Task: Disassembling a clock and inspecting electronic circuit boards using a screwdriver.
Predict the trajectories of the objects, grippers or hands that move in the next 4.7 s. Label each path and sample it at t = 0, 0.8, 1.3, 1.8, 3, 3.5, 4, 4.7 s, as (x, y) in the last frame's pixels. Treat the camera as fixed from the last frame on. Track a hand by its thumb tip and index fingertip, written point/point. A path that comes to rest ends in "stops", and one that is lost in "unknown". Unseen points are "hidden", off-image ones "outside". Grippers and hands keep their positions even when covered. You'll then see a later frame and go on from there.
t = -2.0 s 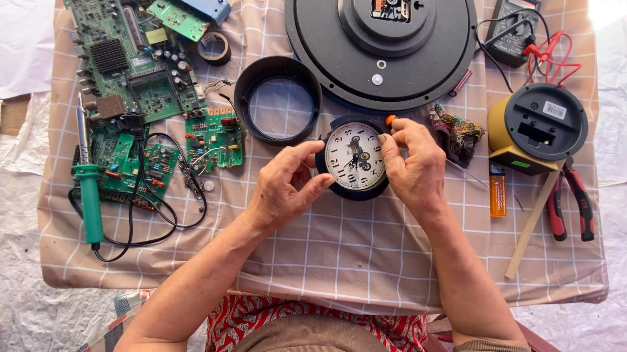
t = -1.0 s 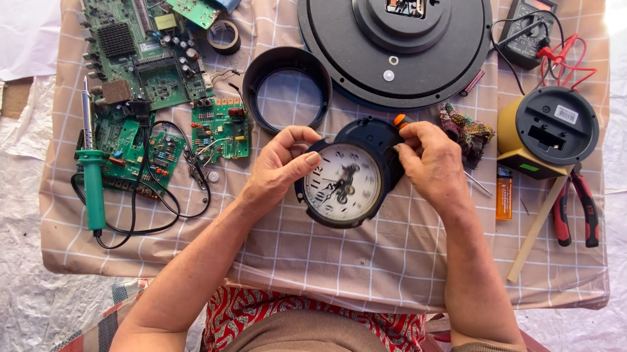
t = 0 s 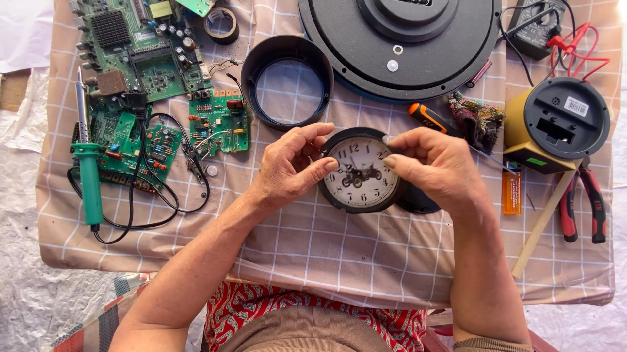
small round clock dial with black back: (360, 171) (429, 106) (379, 139) (364, 146) (358, 178) (354, 171) stops
orange and black screwdriver: (435, 120) (435, 120) (435, 120) (435, 120) (435, 120) (425, 121) (432, 127) (454, 129)
left hand: (336, 164)/(329, 128) (332, 161)/(332, 130) (352, 185)/(336, 130) (339, 171)/(345, 147) (331, 163)/(337, 139) (328, 159)/(325, 142) (282, 139)/(280, 124) (215, 137)/(211, 134)
right hand: (385, 161)/(386, 145) (479, 109)/(483, 105) (416, 127)/(419, 123) (412, 130)/(404, 129) (377, 142)/(370, 131) (451, 115)/(451, 113) (452, 146)/(457, 124) (445, 137)/(451, 119)

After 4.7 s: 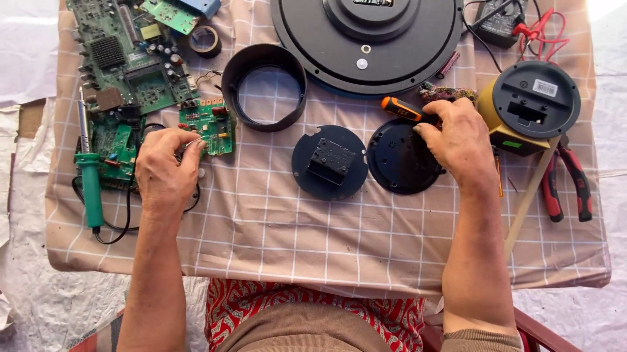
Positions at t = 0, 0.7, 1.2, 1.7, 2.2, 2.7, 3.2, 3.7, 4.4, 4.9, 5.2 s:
small round clock dial with black back: (330, 162) (330, 162) (330, 162) (330, 162) (330, 162) (325, 163) (332, 151) (337, 147) stops
orange and black screwdriver: (411, 112) (399, 112) (414, 108) (412, 116) (377, 129) (321, 144) (331, 136) (385, 88) (421, 88) (377, 88) (386, 88)
small green circuit board with white wires: (208, 128) (201, 131) (215, 148) (218, 143) (216, 137) (221, 141) (271, 182) (247, 159) stops
left hand: (201, 141)/(197, 139) (195, 140)/(194, 137) (186, 139)/(191, 126) (231, 158)/(240, 153) (267, 147)/(278, 141) (244, 148)/(251, 145) (301, 150)/(301, 147) (313, 150)/(317, 142) (313, 152)/(313, 148) (308, 147)/(308, 144) (308, 148)/(308, 147)
right hand: (421, 127)/(425, 109) (408, 121)/(408, 101) (427, 118)/(427, 93) (413, 132)/(418, 113) (355, 160)/(375, 117) (336, 190)/(332, 140) (341, 174)/(338, 130) (386, 120)/(389, 122) (460, 100)/(437, 113) (410, 118)/(405, 119) (419, 113)/(418, 113)

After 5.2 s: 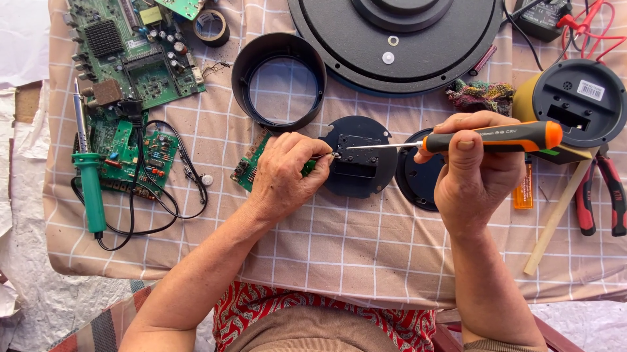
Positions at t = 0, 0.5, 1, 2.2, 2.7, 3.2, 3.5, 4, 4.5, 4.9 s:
orange and black screwdriver: (475, 140) (472, 144) (462, 147) (462, 150) (461, 151) (467, 151) (461, 152) (460, 153) (468, 151) (465, 149)
left hand: (327, 156)/(327, 154) (326, 152)/(326, 146) (326, 152)/(328, 146) (329, 157)/(329, 152) (330, 156)/(330, 152) (325, 157)/(329, 152) (326, 159)/(330, 153) (314, 163)/(315, 145) (321, 153)/(330, 138) (321, 153)/(328, 128)
right hand: (468, 133)/(461, 128) (461, 141)/(455, 130) (447, 143)/(442, 135) (448, 146)/(441, 137) (444, 147)/(442, 139) (451, 147)/(447, 140) (443, 147)/(441, 140) (440, 147)/(442, 139) (448, 146)/(450, 137) (448, 145)/(449, 137)

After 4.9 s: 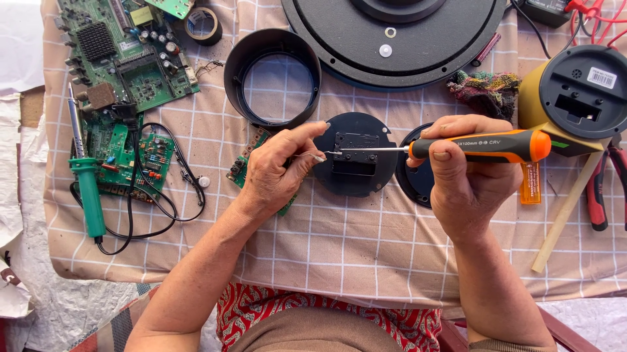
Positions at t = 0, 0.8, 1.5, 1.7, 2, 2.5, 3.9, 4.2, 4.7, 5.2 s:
orange and black screwdriver: (463, 147) (462, 145) (463, 144) (464, 145) (471, 154) (460, 149) (489, 143) (491, 149) (472, 153) (465, 155)
small green circuit board with white wires: (253, 164) (253, 164) (253, 166) (253, 166) (252, 166) (251, 166) (285, 185) (261, 163) (257, 161) (255, 160)
left hand: (317, 153)/(323, 127) (306, 165)/(322, 121) (324, 153)/(324, 144) (321, 148)/(323, 140) (320, 147)/(322, 139) (324, 152)/(326, 143) (312, 164)/(318, 153) (329, 145)/(335, 134) (325, 149)/(332, 144) (328, 148)/(333, 145)
right hand: (444, 143)/(447, 134) (443, 141)/(447, 132) (442, 140)/(447, 131) (443, 140)/(447, 131) (451, 149)/(445, 140) (438, 142)/(445, 135) (466, 136)/(468, 127) (468, 141)/(473, 132) (450, 144)/(457, 136) (443, 148)/(449, 139)

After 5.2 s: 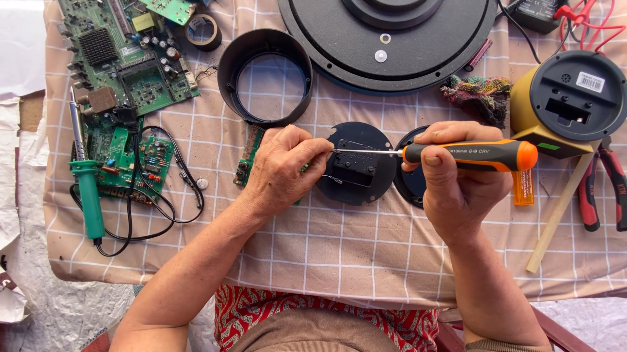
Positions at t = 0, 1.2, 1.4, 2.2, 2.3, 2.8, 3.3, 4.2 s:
orange and black screwdriver: (456, 154) (490, 140) (450, 145) (491, 144) (489, 143) (482, 161) (452, 159) (450, 164)
right hand: (435, 148)/(441, 140) (468, 123)/(475, 130) (425, 137)/(438, 131) (466, 126)/(472, 133) (465, 127)/(474, 130) (465, 155)/(467, 142) (429, 156)/(441, 145) (425, 158)/(438, 151)

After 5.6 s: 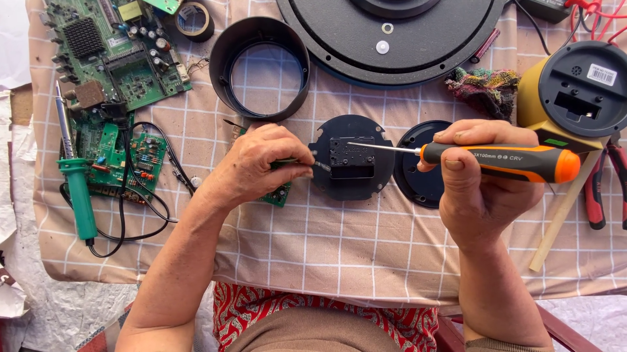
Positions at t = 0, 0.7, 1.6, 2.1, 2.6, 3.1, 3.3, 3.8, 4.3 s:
orange and black screwdriver: (482, 160) (474, 162) (461, 164) (458, 171) (456, 167) stops
small green circuit board with white wires: (265, 174) (253, 166) (249, 163) stops
left hand: (312, 170)/(309, 163) (317, 157)/(317, 155) (319, 153)/(324, 157) (319, 152)/(324, 158) (319, 153)/(324, 158) (316, 146)/(322, 150) (318, 148)/(324, 152) (321, 153)/(326, 153) (326, 152)/(331, 152)
right hand: (455, 151)/(462, 141) (447, 154)/(457, 147) (433, 158)/(443, 148) (433, 166)/(443, 153) (430, 160)/(443, 150) (426, 161)/(442, 150) (427, 159)/(441, 149) (424, 160)/(439, 149) (424, 155)/(437, 149)

